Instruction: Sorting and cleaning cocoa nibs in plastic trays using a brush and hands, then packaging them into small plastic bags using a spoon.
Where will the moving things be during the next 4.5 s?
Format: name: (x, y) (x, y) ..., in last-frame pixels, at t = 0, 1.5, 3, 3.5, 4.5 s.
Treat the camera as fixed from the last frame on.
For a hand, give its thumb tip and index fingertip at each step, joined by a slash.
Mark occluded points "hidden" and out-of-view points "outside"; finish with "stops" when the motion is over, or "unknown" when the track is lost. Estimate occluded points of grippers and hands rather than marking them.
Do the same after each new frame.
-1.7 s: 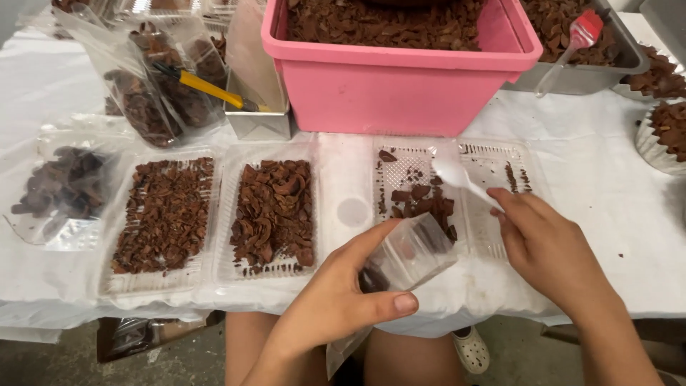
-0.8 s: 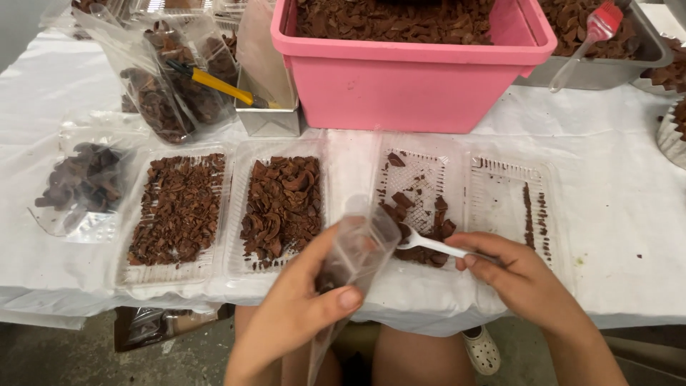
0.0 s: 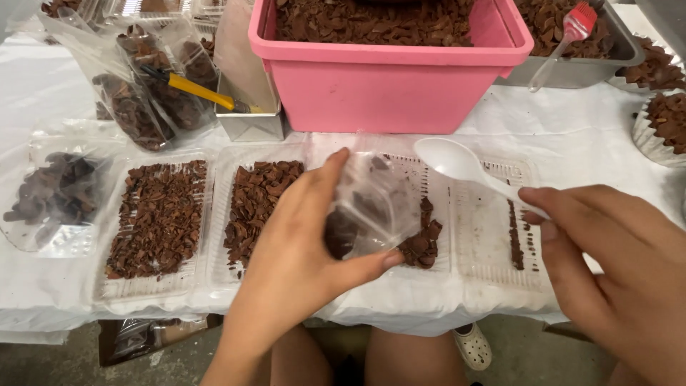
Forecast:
white plastic spoon: (477, 175) (414, 211) (551, 236) (438, 209) (399, 258)
small clear zip bag of cocoa pieces: (367, 214) (378, 225) (355, 305) (364, 302) (365, 305)
clear hinged plastic tray, nearly empty: (450, 214) (450, 214) (451, 227) (424, 198) (424, 198)
left hand: (398, 266)/(346, 155) (401, 260)/(350, 169) (352, 329)/(353, 250) (364, 342)/(357, 255) (361, 346)/(364, 257)
right hand: (537, 229)/(511, 195) (492, 249)/(459, 211) (550, 281)/(557, 262) (468, 244)/(461, 228) (426, 273)/(412, 260)

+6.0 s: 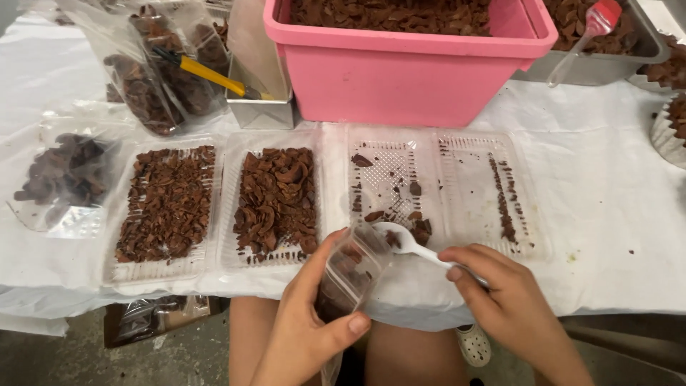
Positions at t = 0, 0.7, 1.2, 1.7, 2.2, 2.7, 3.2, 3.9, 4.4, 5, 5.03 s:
white plastic spoon: (418, 250) (440, 225) (437, 188) (414, 220) (418, 234) (438, 235) (432, 249) (419, 246) (412, 240) (402, 242) (401, 240)
small clear zip bag of cocoa pieces: (350, 281) (348, 287) (349, 292) (348, 287) (353, 296) (353, 296) (351, 300) (348, 294) (356, 295) stops
left hand: (364, 318)/(346, 233) (384, 315)/(324, 230) (381, 336)/(329, 232) (367, 318)/(342, 238) (372, 322)/(350, 240) (368, 320)/(348, 243) (365, 325)/(346, 247) (353, 324)/(348, 245) (356, 327)/(349, 245) (357, 309)/(345, 242) (358, 309)/(345, 241)
right hand: (453, 274)/(441, 257) (490, 253)/(472, 233) (480, 224)/(467, 204) (474, 236)/(449, 213) (470, 272)/(453, 243) (481, 290)/(467, 258) (469, 313)/(458, 276) (465, 275)/(448, 260) (460, 261)/(442, 248) (444, 256)/(424, 246) (443, 253)/(423, 243)

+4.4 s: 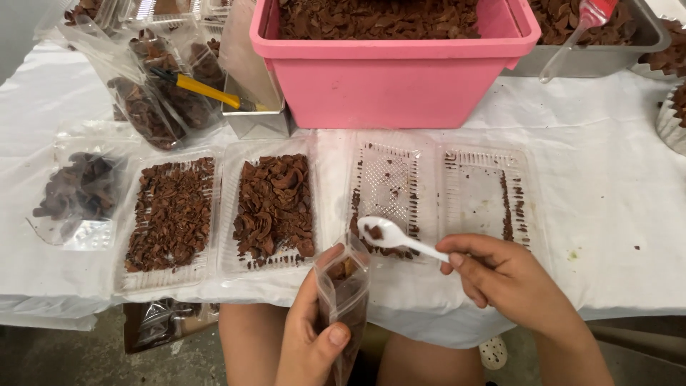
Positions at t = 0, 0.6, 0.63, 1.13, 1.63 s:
white plastic spoon: (407, 241) (395, 244) (395, 241) (396, 230) (417, 222)
small clear zip bag of cocoa pieces: (344, 297) (345, 295) (345, 296) (344, 304) (362, 332)
left hand: (340, 328)/(340, 249) (344, 311)/(337, 245) (345, 311)/(337, 245) (345, 330)/(335, 254) (376, 378)/(347, 271)
right hand: (455, 260)/(437, 249) (437, 256)/(418, 246) (436, 253)/(417, 244) (443, 233)/(423, 230) (460, 243)/(447, 224)

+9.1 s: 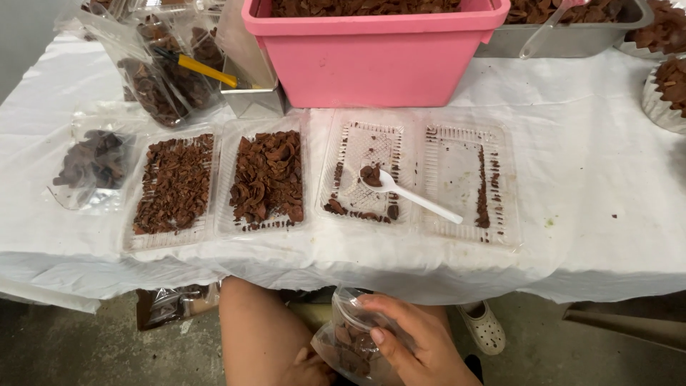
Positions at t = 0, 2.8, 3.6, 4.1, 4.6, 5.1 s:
small clear zip bag of cocoa pieces: (354, 341) (358, 342) (373, 334) (427, 301) (447, 185) (412, 211)
left hand: (328, 382)/(330, 379) outside (338, 349)/(339, 347) (289, 343)/(295, 330) (322, 283)/(311, 252) (431, 259)/(368, 150)
right hand: (377, 332)/(363, 305) (384, 331)/(375, 302) (407, 326)/(401, 302) (484, 311)/(490, 272) (485, 178)/(520, 151) (415, 258)/(433, 192)

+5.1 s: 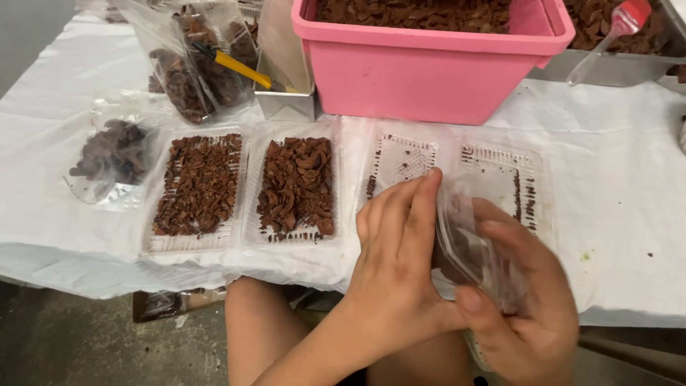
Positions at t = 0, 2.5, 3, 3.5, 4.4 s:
small clear zip bag of cocoa pieces: (474, 247) (538, 300) (552, 307) (535, 289) (476, 232)
right hand: (475, 298)/(495, 228) (542, 316)/(537, 264) (570, 325)/(571, 280) (522, 310)/(551, 269) (518, 263)/(494, 238)

